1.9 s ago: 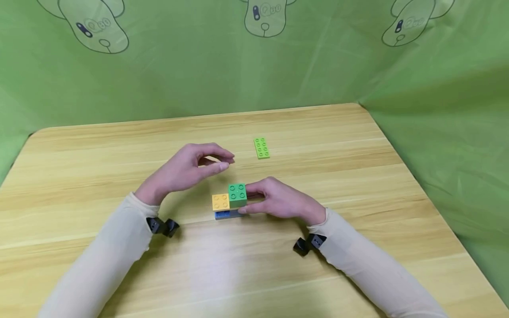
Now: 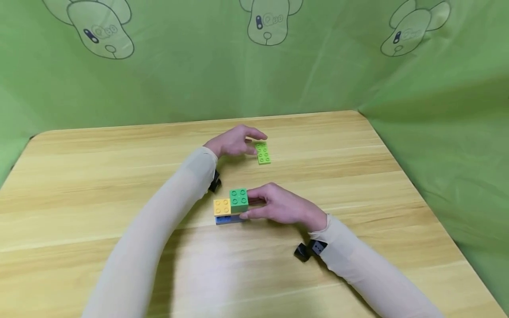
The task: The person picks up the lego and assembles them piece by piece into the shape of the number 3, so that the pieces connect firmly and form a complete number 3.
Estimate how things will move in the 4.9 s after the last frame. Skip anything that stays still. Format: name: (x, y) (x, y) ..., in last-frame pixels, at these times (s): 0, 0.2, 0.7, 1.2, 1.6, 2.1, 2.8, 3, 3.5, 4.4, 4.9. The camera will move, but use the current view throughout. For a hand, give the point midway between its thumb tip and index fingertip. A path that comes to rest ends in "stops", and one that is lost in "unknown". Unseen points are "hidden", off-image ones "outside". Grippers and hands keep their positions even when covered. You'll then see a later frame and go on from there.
lime green flat lego plate: (263, 154) (263, 154) (263, 154) (268, 158) (267, 153) (263, 150) (257, 143) (254, 143) (247, 148) (222, 153) (213, 156)
left hand: (274, 146) (273, 147) (274, 151) (275, 156) (273, 150) (268, 148) (260, 144) (258, 144) (250, 149) (225, 156) (216, 159)

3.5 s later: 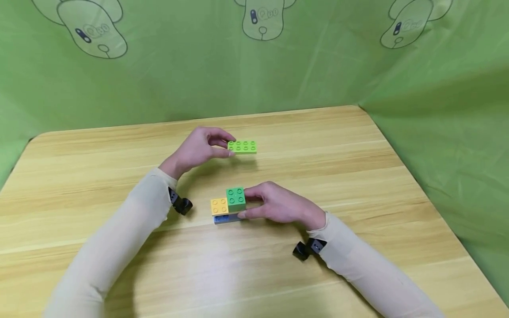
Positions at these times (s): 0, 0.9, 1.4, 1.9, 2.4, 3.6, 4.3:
lime green flat lego plate: (242, 147) (216, 152) (206, 155) (205, 163) (210, 168) (225, 191) (227, 194)
left hand: (247, 147) (222, 155) (212, 158) (210, 165) (211, 173) (228, 198) (228, 202)

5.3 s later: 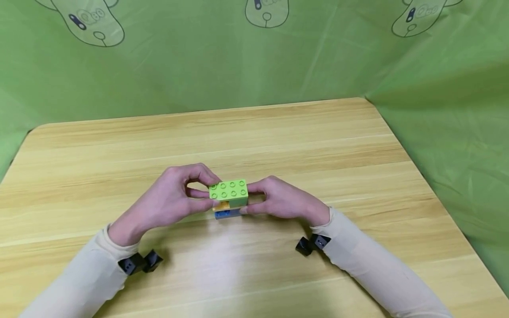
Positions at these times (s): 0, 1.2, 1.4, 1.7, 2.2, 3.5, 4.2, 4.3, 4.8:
right hand: (249, 204) (249, 191) stops

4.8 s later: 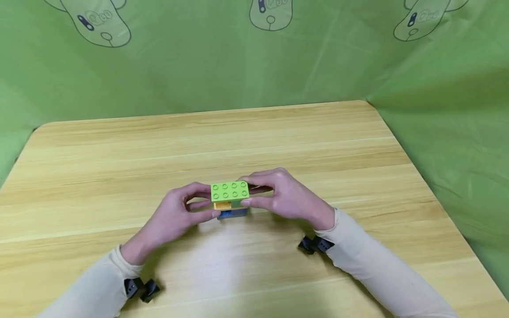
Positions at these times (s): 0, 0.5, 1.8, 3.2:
lime green flat lego plate: (230, 191) (230, 190) (224, 151) (227, 152)
blue, yellow and green lego stack: (231, 207) (232, 206) (233, 182) (233, 177)
left hand: (231, 203) (231, 204) (227, 176) (230, 171)
right hand: (250, 193) (251, 192) (251, 150) (251, 153)

